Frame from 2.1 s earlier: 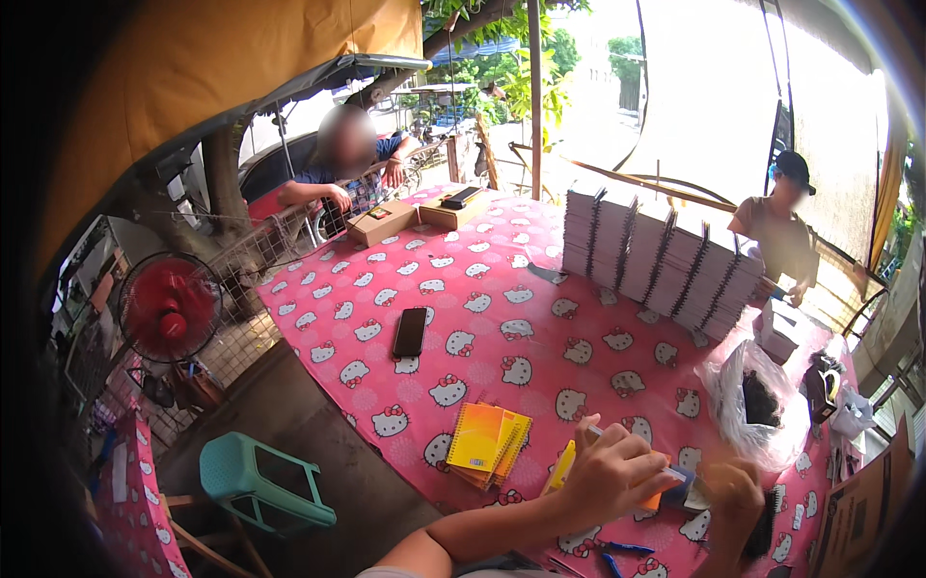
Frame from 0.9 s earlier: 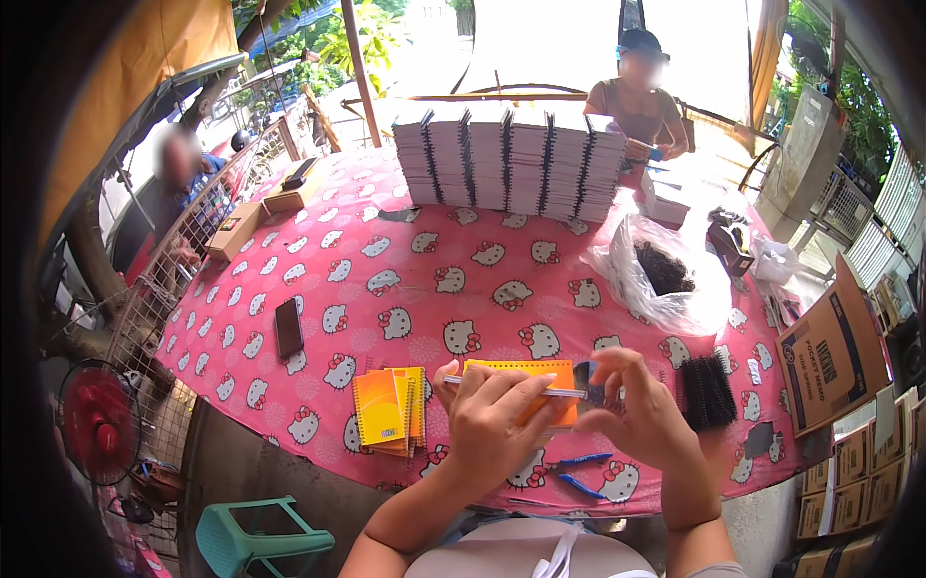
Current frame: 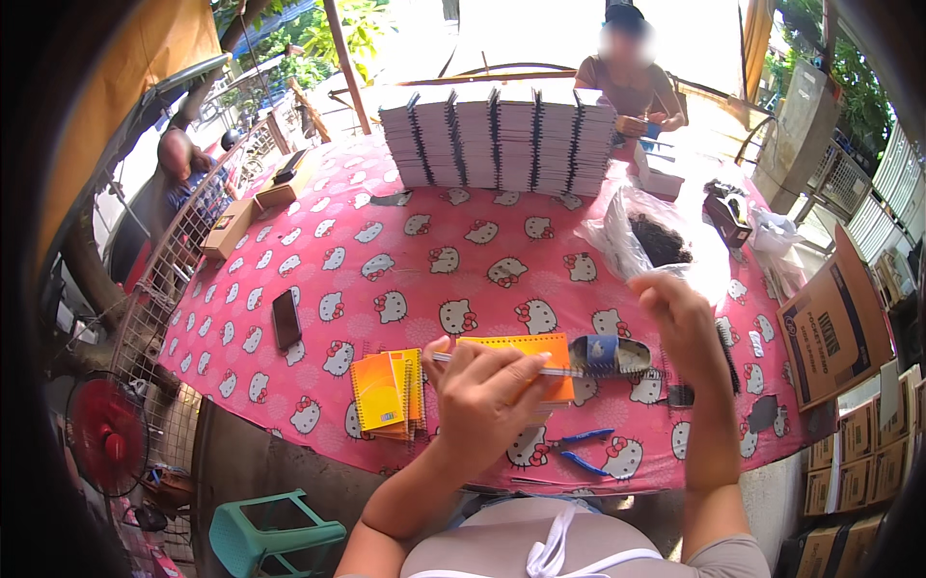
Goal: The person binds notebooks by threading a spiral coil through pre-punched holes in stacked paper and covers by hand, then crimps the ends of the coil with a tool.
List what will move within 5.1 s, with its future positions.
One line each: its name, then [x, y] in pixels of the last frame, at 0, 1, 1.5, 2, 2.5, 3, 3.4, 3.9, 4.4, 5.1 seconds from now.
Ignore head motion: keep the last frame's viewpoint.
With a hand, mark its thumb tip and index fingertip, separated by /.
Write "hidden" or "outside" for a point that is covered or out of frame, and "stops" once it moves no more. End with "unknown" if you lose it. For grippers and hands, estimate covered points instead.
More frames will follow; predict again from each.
blue slide sandal: [611, 355] [627, 303] [556, 286] [545, 291] [612, 360] stops
blue-handled pliers: [580, 448] [580, 448] [580, 448] [580, 448] [580, 448] [577, 452] [578, 447] [563, 448] [553, 452] [592, 450]
yellow-orange pocket notebook: [506, 370] [501, 373] [513, 370] [521, 376] [526, 367] [507, 368] [506, 374] [509, 372] [494, 368] [385, 386]
yellow-orange pocket notebook: hidden hidden hidden hidden hidden hidden hidden hidden [545, 379] [530, 366]
black spiral coil: [615, 374] [582, 360] [573, 339] [549, 358] [526, 342] [545, 368] [537, 375] [540, 379] [517, 377] [436, 387]
left hand: [543, 380]/[539, 360] [505, 357]/[497, 329] [498, 344]/[478, 314] [475, 356]/[464, 327] [488, 359]/[476, 340] [534, 421]/[537, 405] [523, 419]/[519, 403] [541, 422]/[513, 417] [501, 406]/[484, 398] [410, 362]/[389, 326]
right hand: [628, 317]/[631, 302] [592, 314]/[588, 282] [577, 301]/[571, 267] [557, 313]/[545, 274] [616, 377]/[626, 354] [578, 461]/[586, 433] [578, 461]/[589, 420] [565, 463]/[575, 421] [552, 471]/[549, 442] [565, 356]/[569, 341]

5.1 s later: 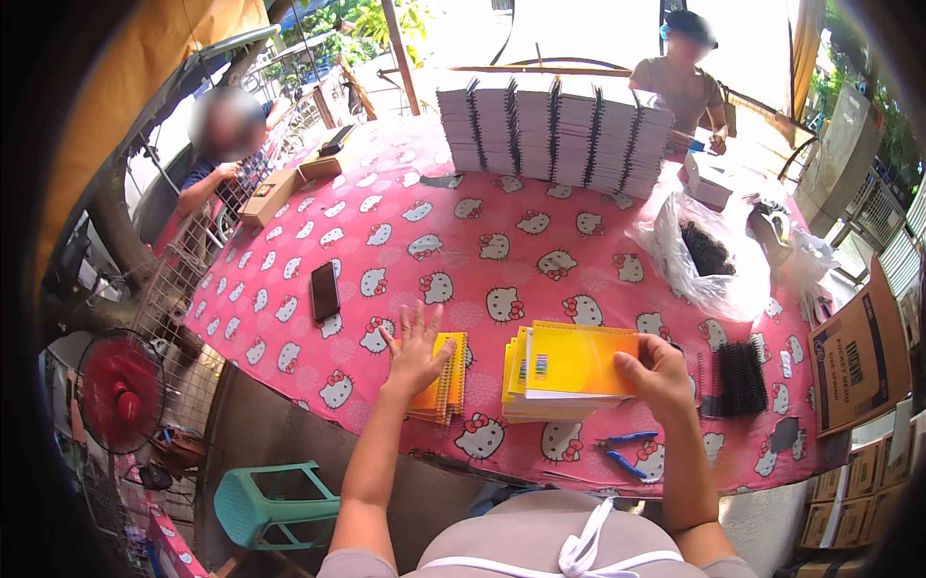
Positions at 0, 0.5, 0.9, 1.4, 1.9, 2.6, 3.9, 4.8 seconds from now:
blue slide sandal: [658, 362] [658, 362] [658, 362] [658, 362] [658, 362] hidden [636, 303] [659, 362]
yellow-orange pocket notebook: [583, 360] [593, 352] [578, 366] [595, 346] [585, 346] [577, 352] [586, 359] [582, 340]
black spiral coil: [485, 373] [446, 373] stops
black spiral coil: hidden hidden hidden [709, 377] [682, 359] [668, 364] [640, 360] [607, 336]
left hand: [454, 345]/[436, 307] [516, 348]/[495, 309] [543, 370]/[512, 314] [609, 355]/[616, 341] [616, 361]/[609, 345] [608, 367]/[607, 347] [610, 350]/[599, 304] [577, 381]/[576, 372]
right hand: [616, 354]/[620, 340] [628, 343]/[633, 332] [601, 367]/[620, 353] [703, 380]/[710, 368] [660, 366]/[666, 339] [637, 367]/[646, 352] [646, 319]/[649, 295] [643, 411]/[663, 374]

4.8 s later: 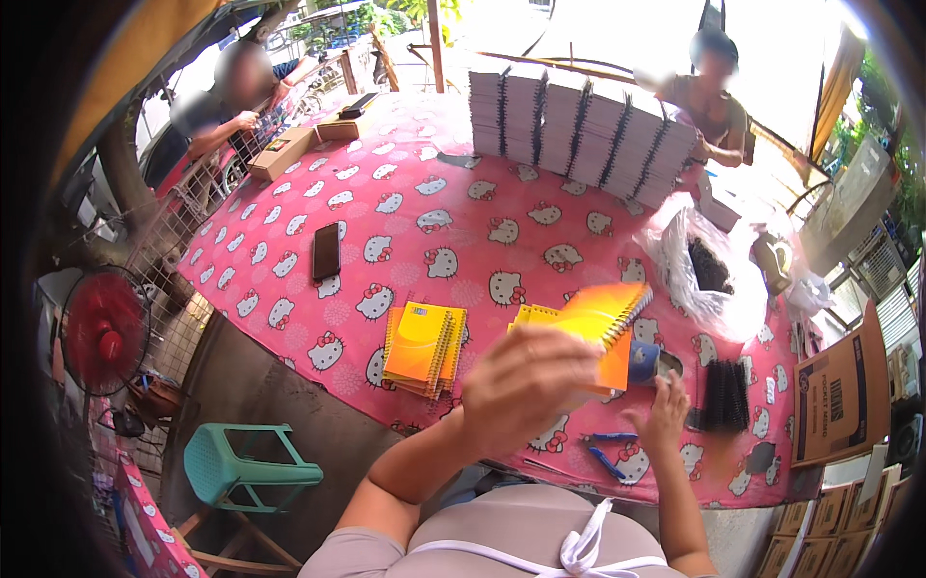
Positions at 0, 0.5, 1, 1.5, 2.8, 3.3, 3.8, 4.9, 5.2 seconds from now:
blue slide sandal: [654, 364] [654, 364] [654, 364] [654, 364] [654, 364] [654, 364] hidden [641, 366] [662, 316]
blue-handled pliers: [606, 449] [610, 433] [578, 441] [603, 447] stops
yellow-orange pocket notebook: [596, 321] [563, 341] [558, 341] [405, 335] stops
yellow-orange pocket notebook: hidden [613, 356] [613, 356] [613, 356] [585, 339] [579, 344] [569, 342] [590, 342] [603, 340]
black spiral coil: [622, 319] [598, 340] [593, 346] [382, 331] stops
black spiral coil: hidden hidden hidden hidden [677, 349] [670, 360] [644, 354] hidden hidden
left hand: [582, 364]/[585, 353] [567, 388]/[587, 377] [553, 390]/[573, 376] [382, 355]/[375, 360] [607, 346]/[607, 326] [615, 358]/[606, 340] [606, 362]/[603, 340] [616, 352]/[610, 324] [618, 355]/[614, 320]
right hand: [628, 412]/[652, 378] [599, 447]/[619, 407] [595, 430]/[567, 437] [621, 390]/[630, 378] [678, 357]/[679, 337] [655, 359]/[661, 340] [635, 362]/[643, 345] [644, 388]/[657, 366] [665, 339]/[670, 328]

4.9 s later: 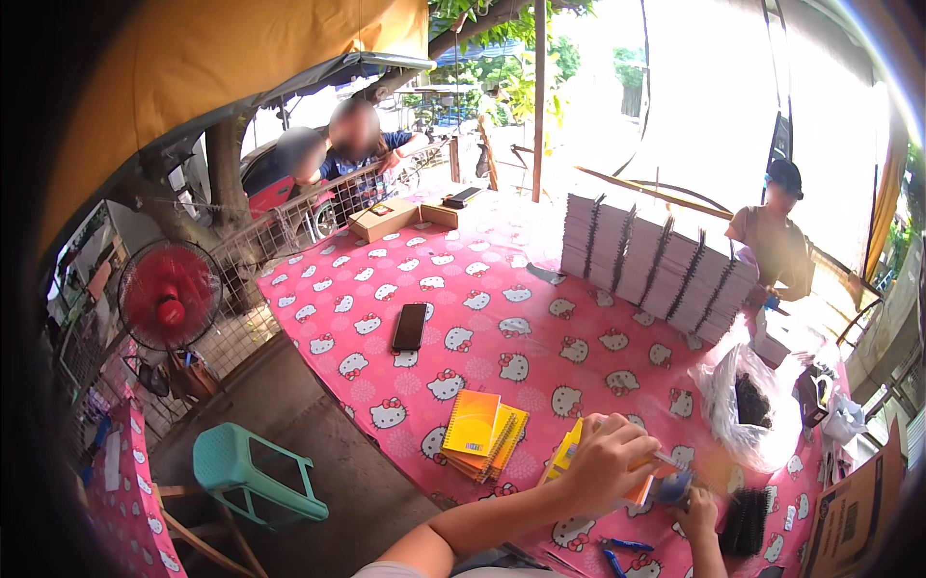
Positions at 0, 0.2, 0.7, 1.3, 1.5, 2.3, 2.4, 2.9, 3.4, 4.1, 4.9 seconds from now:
blue slide sandal: [674, 488] [703, 443] [705, 407] [650, 405] [684, 435] [680, 480] stops
blue-handled pliers: [619, 552] [619, 552] [619, 552] [619, 552] [619, 552] [619, 552] [622, 547] [632, 525] [602, 540] [617, 543] [617, 543]
yellow-orange pocket notebook: [637, 454] [648, 453] [641, 461] [621, 460] [627, 455] [633, 452] [634, 438] [621, 453] [566, 425] [484, 421] [510, 417]
yellow-orange pocket notebook: hidden hidden hidden hidden hidden hidden [638, 477] [638, 477] [638, 477] [638, 477] [615, 452]
black spiral coil: hidden hidden [689, 460] [644, 442] [647, 437] [657, 445] [657, 433] [641, 466] [571, 417] [550, 420] [526, 424]
left hand: [656, 465]/[656, 441] [657, 468]/[660, 439] [648, 445]/[646, 409] [596, 433]/[602, 414] [603, 433]/[608, 415] [624, 440]/[622, 420] [640, 445]/[635, 429] [612, 500]/[609, 489] [533, 436]/[523, 423] [537, 403]/[537, 377] [621, 447]/[630, 433]
right hand: [673, 508]/[689, 489] [701, 464]/[707, 454] [692, 432]/[702, 408] [675, 417]/[681, 400] [698, 454]/[704, 442] [623, 537]/[648, 512] [616, 554]/[641, 529] [615, 544]/[645, 512] [590, 555]/[606, 536] [755, 512]/[770, 510] [744, 503]/[759, 477]

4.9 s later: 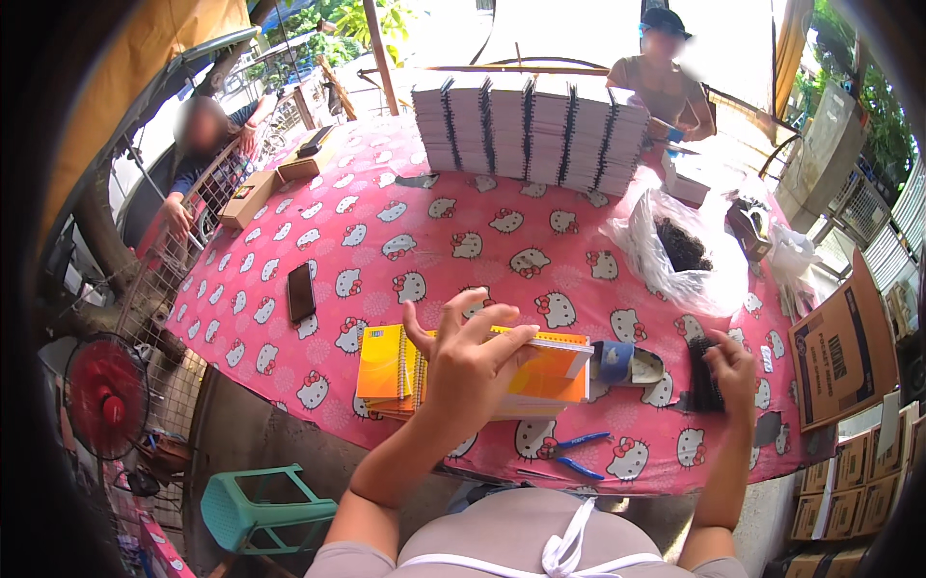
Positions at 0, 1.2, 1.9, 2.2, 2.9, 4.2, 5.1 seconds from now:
blue slide sandal: [627, 366] [627, 366] [627, 366] [627, 366] [625, 298] [629, 357] [629, 361]
yellow-orange pocket notebook: [528, 354] [528, 354] [533, 355] [525, 359] [544, 357] [555, 329] [538, 366]
black spiral coil: [709, 347] [621, 356] [630, 358] [623, 365] [609, 358] [580, 326] [571, 378]
left hand: [531, 347]/[535, 329] [560, 358]/[546, 337] [564, 363]/[547, 342] [554, 369]/[544, 347] [573, 360]/[557, 330] [544, 370]/[536, 353] [552, 416]/[552, 404]
right hand: [711, 362]/[718, 330] [613, 366]/[599, 336] [601, 364]/[605, 339] [625, 348]/[624, 320] [627, 316]/[626, 291] [625, 391]/[644, 360] [589, 457]/[580, 438]

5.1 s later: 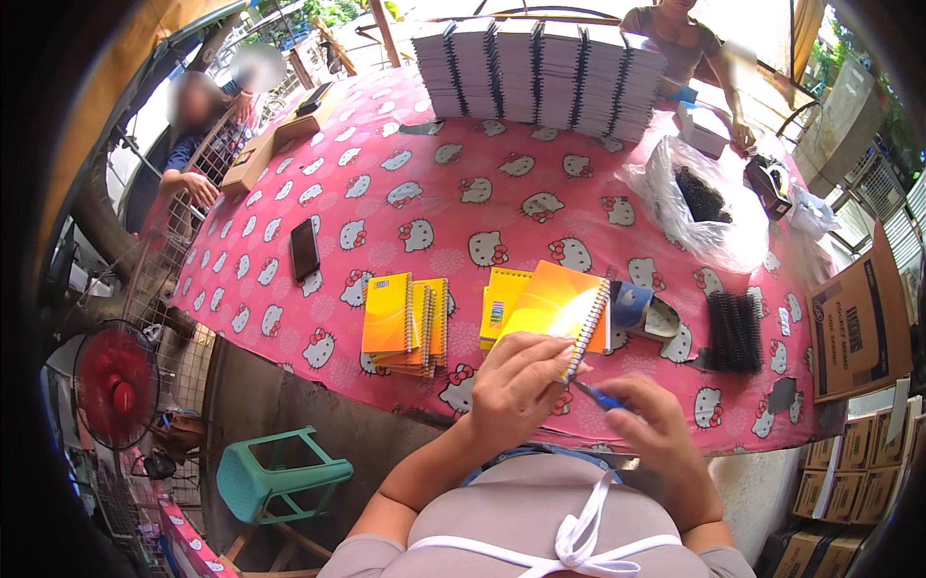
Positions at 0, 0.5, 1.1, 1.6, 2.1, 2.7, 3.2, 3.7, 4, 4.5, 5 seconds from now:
blue-handled pliers: [599, 397] [610, 396] [620, 397] stops
yellow-orange pocket notebook: [553, 315] [382, 316] [404, 321] hidden hidden hidden hidden hidden hidden hidden hidden
stack of yellow spiral-bound notebooks: [405, 324] [405, 324] [402, 327] [445, 450] [721, 458] [721, 452] [710, 454] [712, 463] [541, 465] [408, 340] [398, 335]
black spiral coil: [587, 329] [405, 314] hidden hidden hidden hidden hidden hidden hidden hidden hidden
left hand: [569, 371]/[569, 357] [355, 334]/[352, 338] [394, 310]/[409, 313] [477, 457]/[495, 401] [674, 474]/[743, 396] [679, 481]/[738, 408] [671, 476]/[733, 412] [676, 494]/[725, 403] [529, 507]/[514, 407] [413, 314]/[420, 320] [396, 326]/[356, 299]
right hand: [608, 417]/[598, 395] [585, 427]/[594, 392] [408, 318]/[432, 316] [459, 498]/[517, 382] [659, 485]/[740, 469] [663, 477]/[734, 466] [659, 463]/[725, 459] [684, 468]/[714, 453] [537, 477]/[570, 412] [396, 355]/[418, 325] [492, 456]/[509, 400]

